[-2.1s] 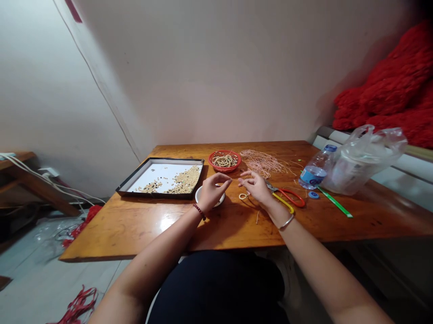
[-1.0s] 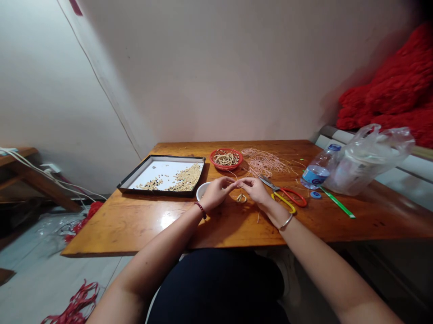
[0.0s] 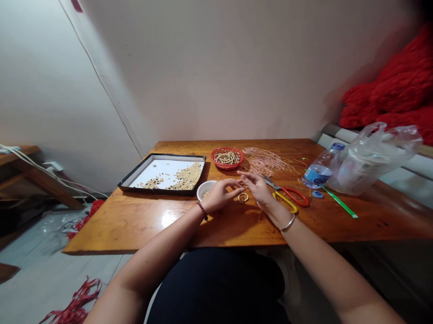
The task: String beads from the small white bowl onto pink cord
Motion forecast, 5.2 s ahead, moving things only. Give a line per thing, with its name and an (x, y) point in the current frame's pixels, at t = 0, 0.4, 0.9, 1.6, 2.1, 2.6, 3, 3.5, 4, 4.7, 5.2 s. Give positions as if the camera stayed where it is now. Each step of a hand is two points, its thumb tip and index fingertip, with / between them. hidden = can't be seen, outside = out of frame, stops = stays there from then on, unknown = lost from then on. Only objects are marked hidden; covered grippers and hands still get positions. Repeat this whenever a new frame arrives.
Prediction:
left hand: (245, 190)/(244, 191) (243, 186)/(242, 187) (240, 184)/(240, 187) (240, 183)/(237, 183) (236, 176)/(232, 174) (231, 174)/(228, 171) (236, 177)/(232, 173) (240, 183)/(237, 173) (239, 182)/(238, 183) (237, 179)/(236, 181) (239, 186)/(239, 185)
right hand: (241, 177)/(236, 173) (247, 172)/(238, 173) (239, 183)/(237, 183) (240, 179)/(239, 180) (245, 175)/(246, 176) (252, 170)/(251, 172) (244, 175)/(243, 176) (239, 180)/(239, 181) stops

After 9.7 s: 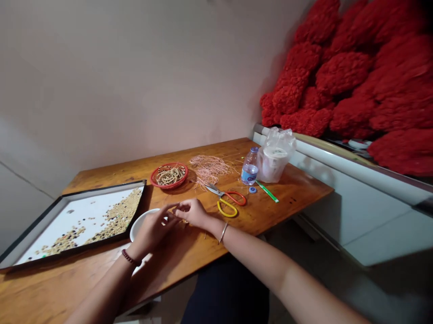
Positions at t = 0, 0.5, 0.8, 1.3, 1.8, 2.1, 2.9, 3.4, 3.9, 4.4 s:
left hand: (177, 219)/(180, 207) (177, 220)/(177, 209) (176, 219)/(177, 208) (176, 218)/(176, 207) (174, 214)/(166, 199) (173, 216)/(169, 202) (174, 214)/(174, 214) stops
right hand: (174, 214)/(173, 213) (173, 215)/(175, 215) (173, 214)/(173, 215) (176, 212)/(174, 212) (177, 194)/(169, 205) (172, 213)/(171, 212) (175, 207)/(177, 208) stops

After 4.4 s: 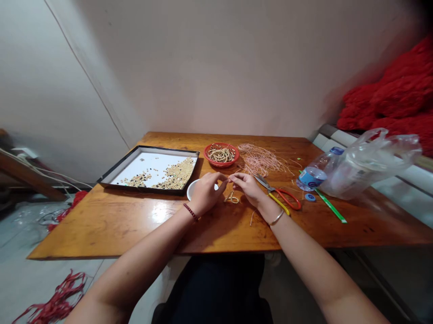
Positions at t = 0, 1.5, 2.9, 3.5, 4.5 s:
right hand: (230, 178)/(228, 179) (226, 182)/(226, 185) (230, 178)/(230, 180) (233, 175)/(234, 178) (235, 174)/(237, 176)

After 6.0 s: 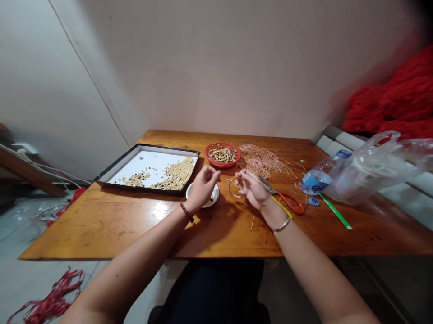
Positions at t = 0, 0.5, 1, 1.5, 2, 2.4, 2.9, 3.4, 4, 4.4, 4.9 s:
left hand: (221, 172)/(217, 176) (227, 185)/(230, 182) (227, 185)/(228, 185) (228, 184)/(228, 186) (227, 184)/(228, 186) (227, 185)/(227, 187) (226, 182)/(227, 181) (227, 186)/(226, 186) (226, 186)/(226, 186) (226, 184)/(227, 182) (229, 183)/(227, 182)
right hand: (240, 173)/(242, 175) (238, 174)/(238, 176) (237, 173)/(239, 177) (241, 173)/(240, 174) (233, 185)/(231, 181) (230, 187)/(230, 190) (232, 182)/(233, 184) stops

